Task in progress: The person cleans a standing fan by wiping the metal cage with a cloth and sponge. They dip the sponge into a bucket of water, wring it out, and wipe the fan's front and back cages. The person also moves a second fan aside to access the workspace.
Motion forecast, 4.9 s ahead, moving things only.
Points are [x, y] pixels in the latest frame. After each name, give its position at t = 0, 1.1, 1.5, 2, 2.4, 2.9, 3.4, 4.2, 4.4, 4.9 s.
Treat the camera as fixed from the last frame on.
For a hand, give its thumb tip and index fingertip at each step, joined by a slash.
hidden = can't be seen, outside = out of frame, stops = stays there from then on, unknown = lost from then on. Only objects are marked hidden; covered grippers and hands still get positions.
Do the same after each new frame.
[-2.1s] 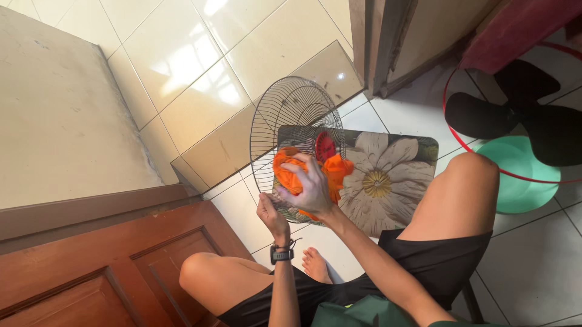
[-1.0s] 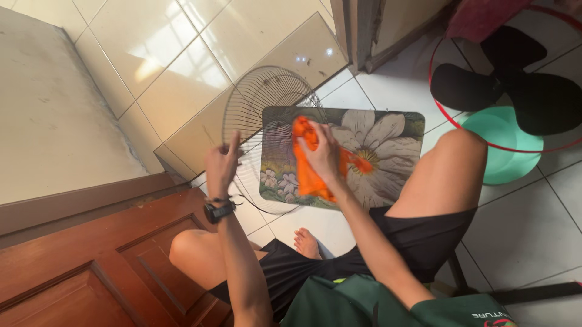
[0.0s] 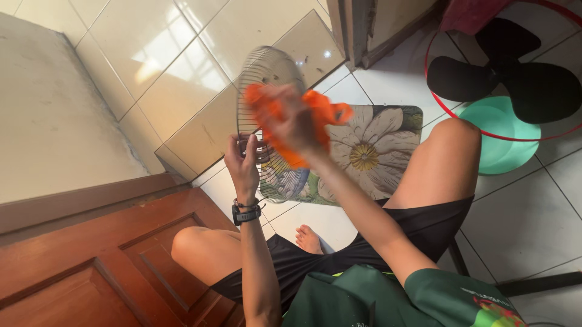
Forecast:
wire fan cage with red center cap: [276, 124] [271, 126] [272, 134] [278, 129] [266, 131] [273, 128] [267, 105] [259, 127] [272, 128] [261, 133]
orange cloth: [293, 123] [282, 142] [283, 146] [276, 135] [327, 123] [298, 140] [277, 158] [271, 135] [278, 138] [287, 152]
left hand: [251, 139]/[252, 139] [224, 125]/[232, 136] [238, 140]/[236, 143] [244, 137]/[241, 140] [231, 150]/[231, 147] [249, 81]/[238, 99] [237, 131]/[248, 127] [226, 167]/[239, 170] [239, 166]/[251, 170] [220, 106]/[231, 115]
right hand: [262, 112]/[268, 95] [248, 145]/[249, 123] [252, 144]/[245, 126] [245, 126]/[243, 113] [309, 96]/[316, 83] [270, 143]/[273, 124] [243, 141]/[248, 117] [241, 132]/[234, 118] [249, 135]/[247, 123] [251, 156]/[252, 132]

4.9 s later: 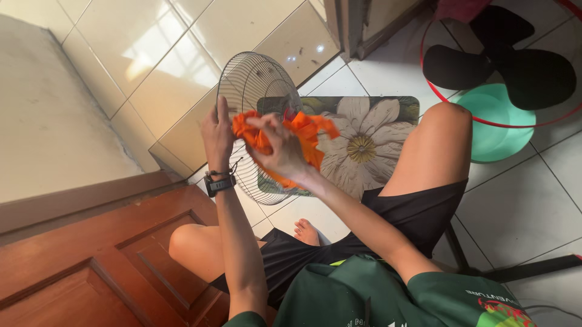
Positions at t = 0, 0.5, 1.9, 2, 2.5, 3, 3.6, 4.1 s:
wire fan cage with red center cap: [261, 127] [277, 102] [275, 117] [276, 121] [275, 124] [273, 137] [277, 141] [279, 108]
orange cloth: [286, 145] [300, 137] [305, 113] [317, 111] [321, 109] [321, 141] [334, 133] [374, 115]
left hand: [221, 99]/[231, 110] [250, 141]/[261, 142] [257, 123]/[238, 109] [259, 124]/[241, 110] [260, 124]/[243, 109] [237, 115]/[227, 121] [244, 128]/[245, 133] [232, 138]/[245, 143]
right hand: [251, 149]/[252, 124] [278, 122]/[284, 103] [273, 121]/[270, 101] [290, 89]/[293, 72] [301, 71]/[306, 59] [303, 110]/[307, 97] [309, 84]/[313, 77] [341, 92]/[350, 77]

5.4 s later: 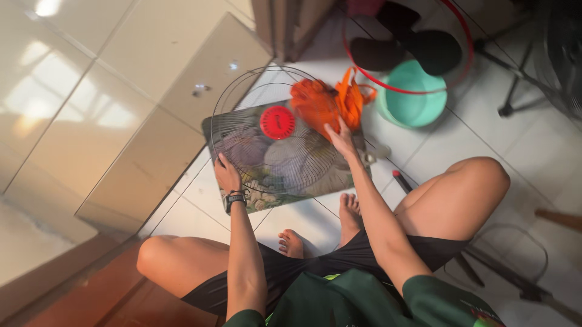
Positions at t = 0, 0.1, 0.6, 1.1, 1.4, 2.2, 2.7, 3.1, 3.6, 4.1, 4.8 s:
wire fan cage with red center cap: [277, 132] [278, 132] [295, 123] [314, 120] stops
teal plastic basin: [411, 94] [411, 94] [411, 94] [411, 94] [411, 94] [406, 112] [408, 111] [420, 110] [415, 106] stops
yellow-green sponge: hidden hidden hidden hidden hidden hidden hidden [458, 97] [463, 132] [423, 102] [411, 102]
left hand: [220, 153]/[218, 155] [225, 151]/[219, 155] [306, 123]/[303, 136] [435, 111]/[439, 81] [409, 117]/[402, 112] [413, 145]/[414, 138] [413, 143]/[413, 139] [420, 142]/[418, 139] [416, 132]/[418, 121] [410, 111]/[422, 98] [409, 117]/[418, 107]
right hand: [326, 123]/[338, 114] [327, 127]/[335, 115] [439, 97]/[434, 99] [425, 101]/[413, 89] [442, 104]/[434, 98] [457, 119]/[455, 117] [447, 121]/[448, 115] [458, 112]/[458, 102] [464, 133]/[469, 130] [428, 110]/[434, 96] [410, 95]/[406, 107]

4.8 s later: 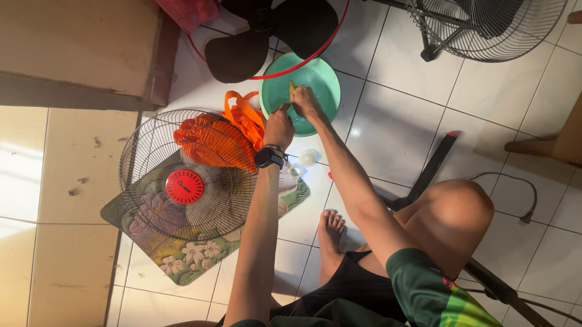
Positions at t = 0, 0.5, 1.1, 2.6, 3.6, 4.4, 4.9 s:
left hand: [288, 117]/[289, 103] [288, 118]/[289, 103] [287, 109]/[285, 97] [290, 100]/[277, 89] [293, 83]/[288, 78] [288, 94]/[280, 80] [321, 68]/[326, 65]
right hand: [288, 88]/[294, 99] [294, 101]/[292, 94] [294, 83]/[291, 92] [298, 97]/[306, 88] [294, 83]/[302, 82] [305, 80]/[305, 74] [421, 32]/[403, 38]

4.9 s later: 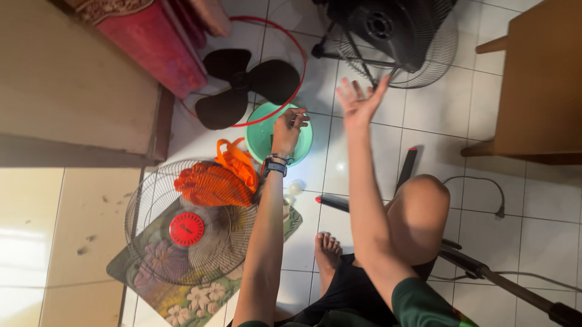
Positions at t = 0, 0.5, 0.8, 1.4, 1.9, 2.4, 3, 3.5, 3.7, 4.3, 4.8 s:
black wire rear fan cage: [391, 32] [328, 50] [265, 67] [282, 23] stops
black folding chair: [387, 23] [387, 23] [387, 23] [380, 16] [379, 6] [382, 78] [321, 150] hidden outside outside [395, 317]
left hand: [301, 115]/[305, 113] [271, 95]/[254, 92] [253, 126]/[234, 122] [255, 107]/[229, 96] [296, 98]/[297, 93] [295, 110]/[294, 121] [211, 187]/[219, 180] outside/[309, 321] outside/[352, 306] [292, 294]/[293, 259] [299, 280]/[298, 256]
right hand: [380, 85]/[367, 88] [322, 106]/[329, 98] [295, 110]/[295, 106] [399, 63]/[406, 70] [392, 68]/[389, 71] [418, 110]/[428, 113] [342, 216]/[335, 210] outside outside [352, 326]/[349, 311] [342, 309]/[340, 295]

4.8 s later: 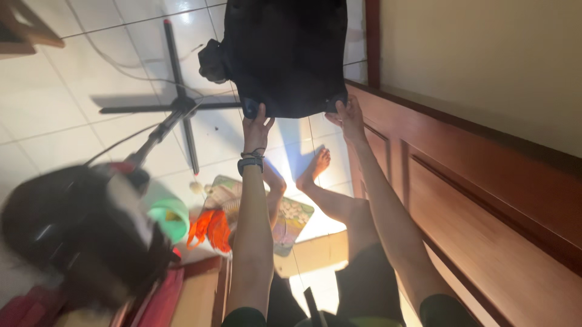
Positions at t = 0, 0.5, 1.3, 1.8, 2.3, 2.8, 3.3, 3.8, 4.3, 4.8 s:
wire fan cage with red center cap: [250, 227] [250, 227] [250, 227] [250, 227] [250, 227] [250, 227] [250, 227] [250, 227] [250, 227] [321, 267]
black folding chair: [286, 55] [346, 27] [494, 144] [494, 144] [494, 144] [411, 172] [382, 198] [453, 296] stops
black fan stand with motor: [105, 209] [105, 209] [352, 45] [368, 45] [317, 275] stops
left hand: [261, 106]/[260, 98] [296, 105]/[287, 97] [345, 85]/[315, 41] [348, 79]/[335, 35] [315, 86]/[294, 64] [355, 194]/[356, 191] [346, 215]/[347, 209] [347, 292]/[347, 282] outside/[310, 322] [333, 313]/[330, 313]
right hand: [336, 99]/[338, 95] [371, 93]/[390, 82] [356, 62]/[367, 40] [358, 69]/[373, 52] [347, 83]/[343, 70] [435, 142]/[446, 139] [398, 169]/[404, 163] [336, 319]/[334, 311] [321, 298]/[322, 293] [314, 262]/[312, 258]

